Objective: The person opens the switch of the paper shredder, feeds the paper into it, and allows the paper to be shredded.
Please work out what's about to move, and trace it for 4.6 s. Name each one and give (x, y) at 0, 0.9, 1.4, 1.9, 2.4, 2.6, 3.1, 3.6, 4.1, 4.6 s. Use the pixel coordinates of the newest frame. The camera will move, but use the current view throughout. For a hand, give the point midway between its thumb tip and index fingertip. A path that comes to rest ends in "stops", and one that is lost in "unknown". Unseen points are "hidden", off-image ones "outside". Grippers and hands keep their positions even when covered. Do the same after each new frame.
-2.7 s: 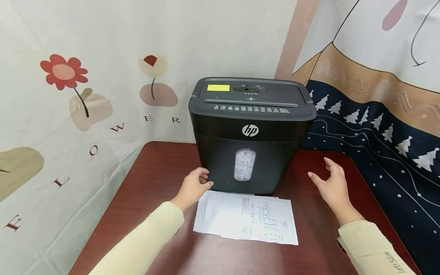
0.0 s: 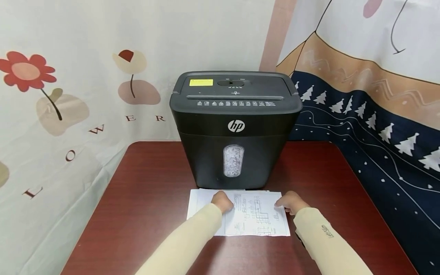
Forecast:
paper sheet with printed diagram: (256, 213) (255, 215) (255, 214) (258, 214) (256, 211) (255, 210) (255, 208) (251, 203) (244, 201) hidden
right hand: (274, 207) (275, 211) (276, 209) (276, 208) (274, 205) (274, 204) (275, 203) (274, 198) (270, 194) unknown

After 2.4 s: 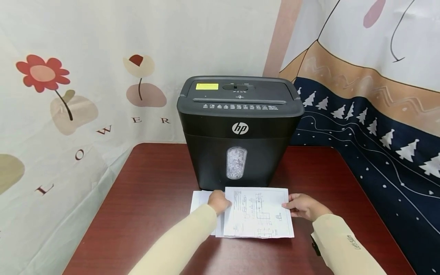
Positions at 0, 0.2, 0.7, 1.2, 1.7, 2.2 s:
paper sheet with printed diagram: (258, 212) (257, 211) (257, 209) (253, 204) (246, 201) hidden
left hand: (221, 203) (221, 202) (220, 200) (216, 196) (207, 194) unknown
right hand: (276, 207) (276, 206) (277, 205) (276, 200) (272, 196) unknown

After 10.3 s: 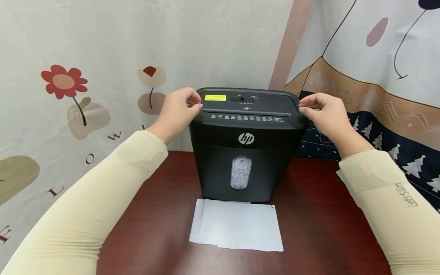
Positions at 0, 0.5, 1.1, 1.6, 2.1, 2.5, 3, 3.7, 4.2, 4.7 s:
left hand: (194, 104) (182, 110) (174, 129) (172, 147) (181, 165) (189, 178) (195, 190) (205, 199) (209, 207) (212, 211)
right hand: (295, 105) (309, 110) (309, 132) (307, 150) (301, 165) (299, 175) (293, 185) (284, 200) (277, 208) (274, 214)

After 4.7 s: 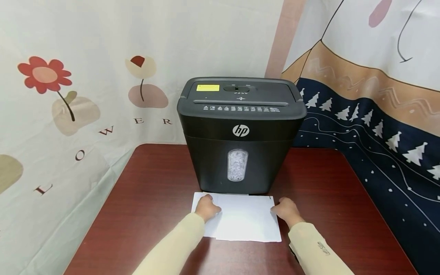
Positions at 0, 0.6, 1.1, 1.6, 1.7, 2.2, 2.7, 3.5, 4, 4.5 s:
blank white sheet with corner mark: (246, 218) (247, 218) (246, 217) (243, 218) (243, 218) (240, 219) (239, 221) (242, 215) (241, 212) (240, 206)
left hand: (209, 206) (209, 207) (211, 208) (211, 208) (211, 207) (208, 206) (206, 209) (208, 205) (204, 203) (201, 197)
right hand: (272, 206) (271, 209) (269, 208) (265, 211) (265, 212) (261, 210) (261, 210) (266, 204) (267, 202) (268, 197)

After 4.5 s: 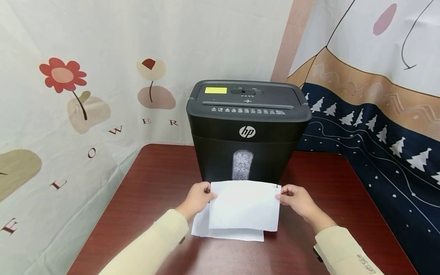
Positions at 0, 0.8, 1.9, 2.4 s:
blank white sheet with corner mark: (245, 205) (243, 195) (244, 174) (246, 160)
left hand: (207, 196) (203, 187) (199, 167) (195, 155)
right hand: (271, 198) (275, 188) (283, 166) (289, 151)

